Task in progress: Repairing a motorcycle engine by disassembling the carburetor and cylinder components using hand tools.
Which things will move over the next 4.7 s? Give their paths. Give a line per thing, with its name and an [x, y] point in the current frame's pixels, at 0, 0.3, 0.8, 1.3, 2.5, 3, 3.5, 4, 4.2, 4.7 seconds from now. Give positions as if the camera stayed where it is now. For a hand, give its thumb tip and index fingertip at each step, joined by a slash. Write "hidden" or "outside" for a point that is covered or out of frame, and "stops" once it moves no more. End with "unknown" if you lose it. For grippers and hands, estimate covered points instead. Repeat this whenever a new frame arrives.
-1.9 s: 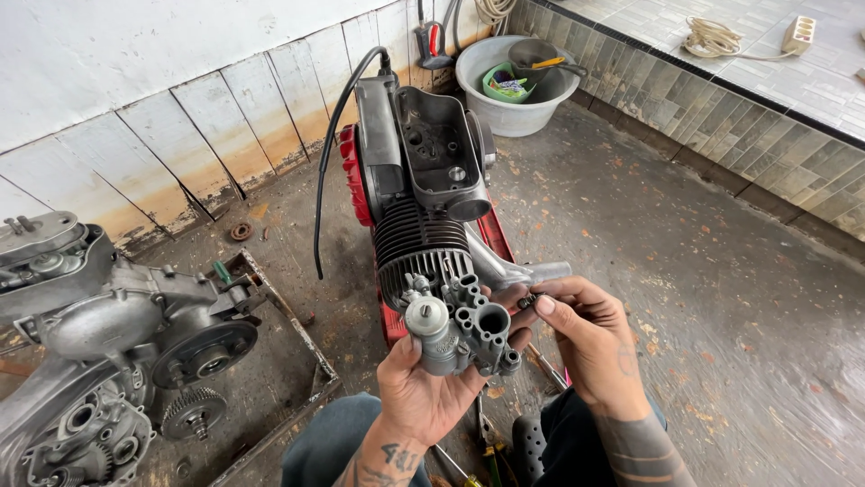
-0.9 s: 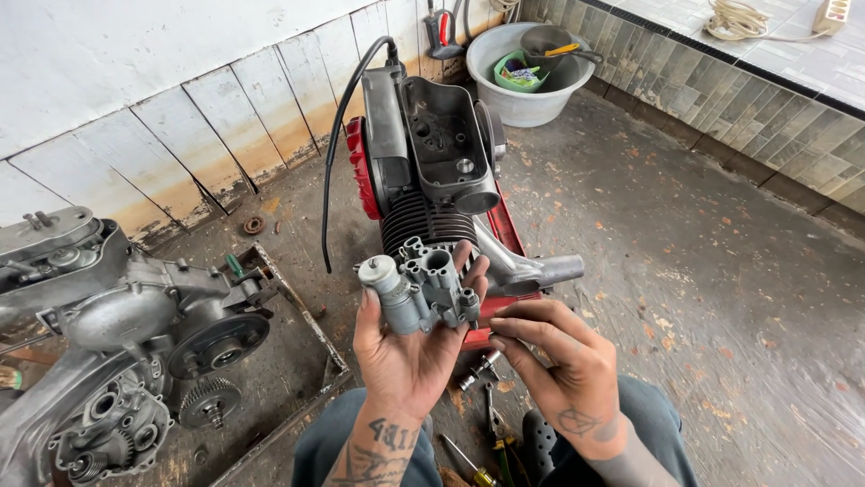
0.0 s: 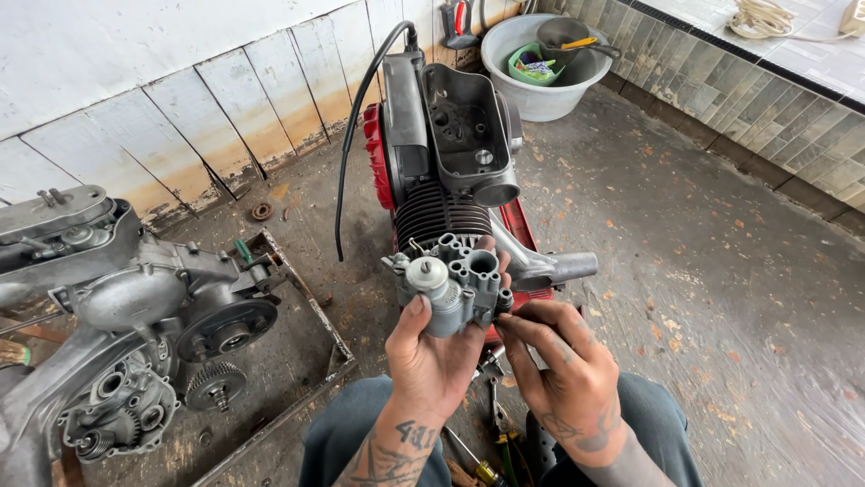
left hand: [429, 301]/[450, 236] [427, 307]/[454, 245] [435, 320]/[448, 244] [447, 324]/[453, 256] [461, 339]/[466, 248] [448, 331]/[446, 248] [464, 339]/[455, 250] [444, 321]/[445, 259] [455, 330]/[447, 252] [450, 320]/[452, 270]
right hand: [509, 340]/[503, 321] [508, 343]/[506, 326] [500, 347]/[512, 326] [506, 339]/[510, 323] [518, 325]/[504, 335] [499, 346]/[506, 326] [521, 312]/[506, 355] [500, 335]/[505, 322] [505, 332]/[503, 321] [497, 337]/[507, 318]

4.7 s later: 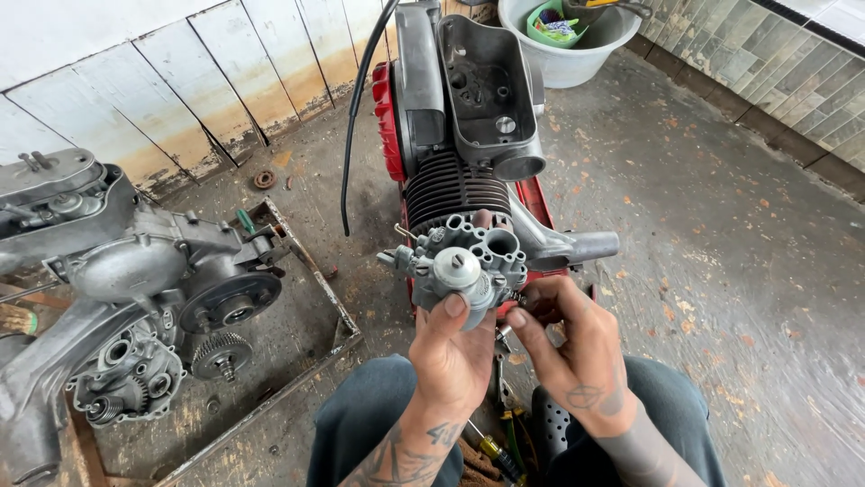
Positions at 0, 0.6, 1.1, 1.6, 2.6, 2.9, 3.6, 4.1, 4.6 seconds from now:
grey metal carburetor: [461, 268] [471, 270] [464, 264] [468, 266] [477, 275] [508, 289] [602, 338] [607, 353] [560, 323]
left hand: [463, 303]/[466, 247] [475, 309]/[478, 238] [465, 296]/[480, 245] [472, 296]/[466, 230] [461, 291]/[481, 239] [531, 328]/[482, 249] [637, 371]/[554, 314] [623, 371]/[567, 351] [560, 326]/[531, 334]
right hand: [512, 320]/[523, 299] [512, 320]/[525, 295] [505, 317]/[518, 293] [552, 281]/[520, 317] [565, 300]/[554, 276] [574, 307]/[567, 271] [597, 407]/[621, 273] [600, 457]/[625, 284] [572, 334]/[565, 291]

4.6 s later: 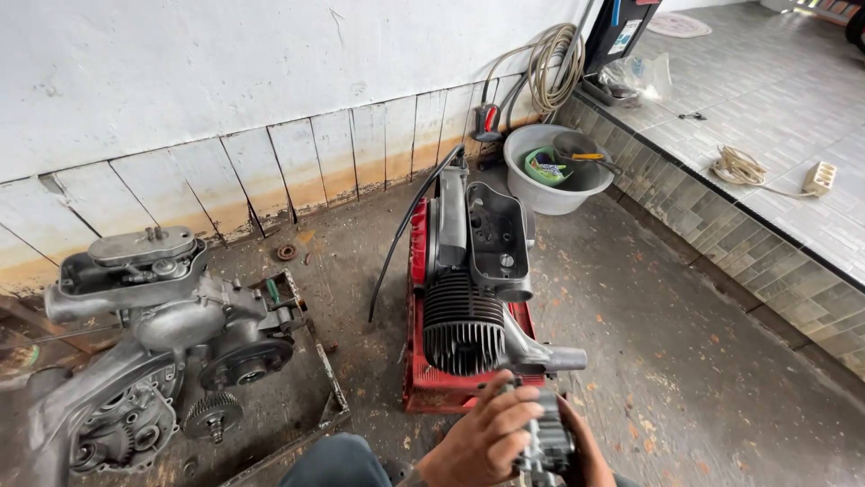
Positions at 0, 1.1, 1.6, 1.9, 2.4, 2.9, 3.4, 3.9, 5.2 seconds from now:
grey metal carburetor: [543, 433] [531, 217] [503, 209] [486, 215] [487, 220] [487, 222] [490, 224] [489, 225] [495, 216]
left hand: [545, 437]/[523, 441] [450, 264]/[428, 224] [446, 271]/[433, 234] [440, 269]/[434, 238] [434, 271]/[427, 239] [432, 266]/[425, 237] [436, 271]/[427, 239] [433, 268]/[425, 235] [472, 194]/[479, 196]
right hand: [552, 444]/[548, 404] [532, 252]/[530, 180] [506, 238]/[506, 166] [496, 246]/[488, 172] [499, 249]/[484, 182] [497, 252]/[484, 179] [500, 253]/[485, 183] [494, 255]/[485, 184] [508, 224]/[513, 196]

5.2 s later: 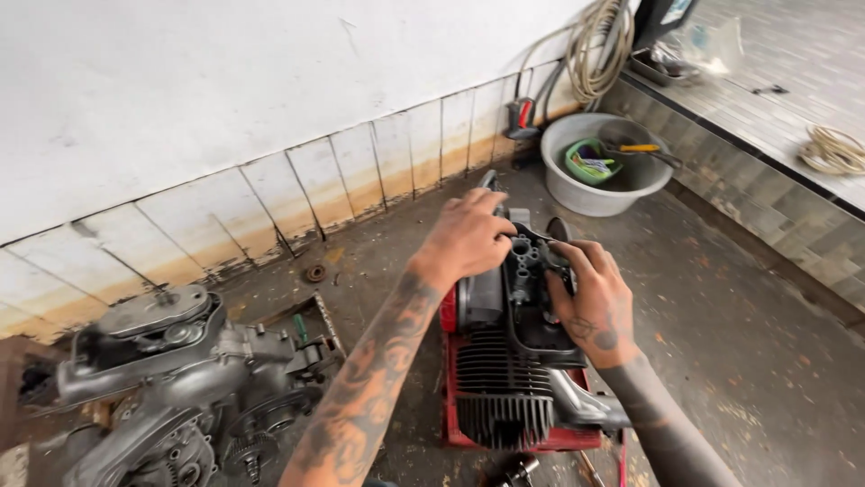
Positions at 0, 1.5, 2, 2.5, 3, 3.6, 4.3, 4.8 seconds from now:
left hand: [502, 238]/[511, 236] [503, 239]/[511, 246] [504, 238]/[515, 244] [513, 248]/[511, 246] [532, 256]/[514, 248] [531, 254]/[534, 240] [548, 298]/[554, 291] outside
right hand: [548, 277]/[552, 244] [515, 288]/[533, 243] [518, 285]/[540, 243] [549, 272]/[559, 216] [545, 290]/[542, 276] [546, 287]/[544, 273] [552, 288]/[554, 284] outside

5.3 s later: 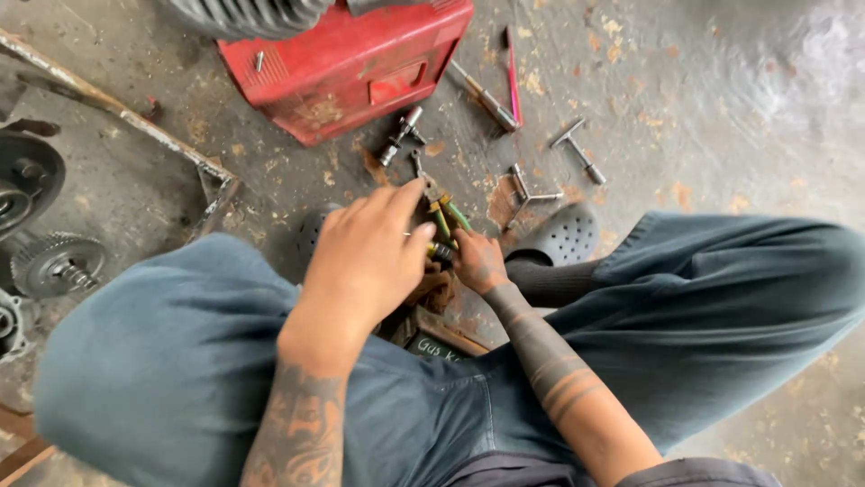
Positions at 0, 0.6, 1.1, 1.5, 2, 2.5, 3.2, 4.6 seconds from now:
T-handle socket wrench: [580, 149] [580, 149] [578, 133] [616, 130] hidden hidden hidden hidden
left hand: [426, 225]/[420, 182] [388, 215]/[374, 182] [369, 227]/[353, 194] [375, 238]/[360, 202] [273, 93]/outside unknown
right hand: [452, 250]/[455, 237] [504, 197]/[517, 179] [572, 164]/[584, 148] [599, 139]/[594, 140] outside unknown

